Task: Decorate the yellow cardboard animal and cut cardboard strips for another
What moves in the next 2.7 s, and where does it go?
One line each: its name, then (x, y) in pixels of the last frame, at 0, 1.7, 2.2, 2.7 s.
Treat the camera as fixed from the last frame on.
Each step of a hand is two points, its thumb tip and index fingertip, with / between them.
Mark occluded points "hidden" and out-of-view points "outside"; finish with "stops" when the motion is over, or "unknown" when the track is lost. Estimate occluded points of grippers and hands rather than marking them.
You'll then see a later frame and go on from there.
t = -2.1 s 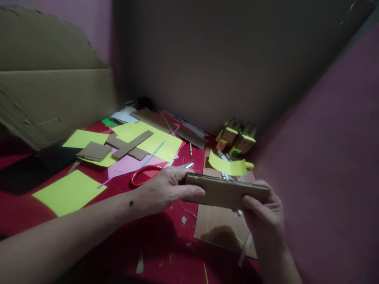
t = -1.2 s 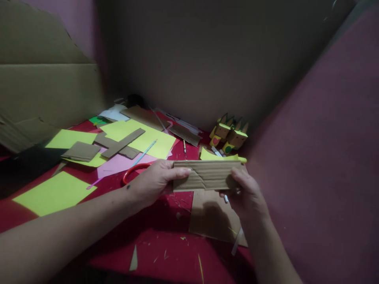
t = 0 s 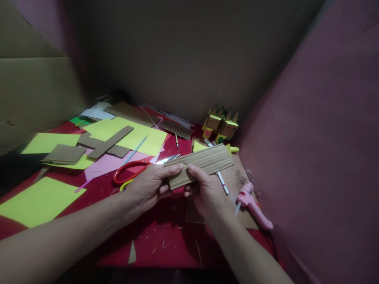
stacked brown cardboard strips: (198, 166) (211, 171) (226, 174) (232, 173)
left hand: (185, 169)/(187, 174) (190, 186)/(192, 174) (141, 173)/(146, 170) unknown
right hand: (188, 167)/(187, 169) (212, 172)/(218, 162) (226, 176)/(231, 169) (232, 174)/(237, 167)

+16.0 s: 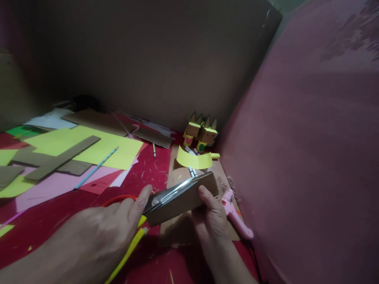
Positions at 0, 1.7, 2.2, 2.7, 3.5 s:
stacked brown cardboard strips: (182, 200) (163, 216) (158, 208) (155, 202) (157, 205)
scissors with red and yellow handles: (153, 203) hidden hidden (151, 169) (149, 167)
right hand: (199, 186)/(204, 177) (159, 240)/(145, 229) (180, 190)/(168, 207) (158, 178)/(156, 176) (157, 188)/(159, 173)

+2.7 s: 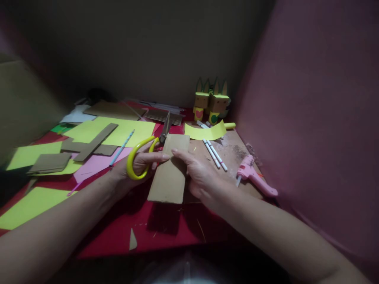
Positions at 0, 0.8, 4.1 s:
stacked brown cardboard strips: (172, 168) (173, 169) (218, 128)
left hand: (173, 157)/(174, 149) (173, 160)/(176, 142) unknown
right hand: (170, 147)/(168, 146) (170, 153)/(171, 143) (224, 113)/(224, 112)

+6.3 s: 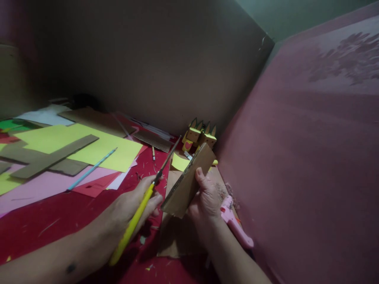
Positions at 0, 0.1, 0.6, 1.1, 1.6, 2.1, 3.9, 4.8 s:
stacked brown cardboard strips: (189, 181) (187, 182) (159, 206) (159, 209) (175, 205) (189, 181) (176, 193) (179, 191)
scissors with red and yellow handles: (157, 179) (154, 174) (146, 161) (143, 156) (141, 165) (152, 190) hidden (158, 195)
left hand: (162, 189)/(161, 189) (163, 188)/(159, 184) (163, 189)/(155, 166) (155, 190)/(144, 186) (160, 187)/(157, 172) (143, 201)/(156, 181) unknown
right hand: (198, 166)/(196, 162) (195, 167)/(194, 163) (154, 193)/(153, 180) (156, 190)/(152, 180) (187, 177)/(183, 170) (209, 166)/(211, 159) (198, 167)/(199, 165) (193, 171)/(195, 167)

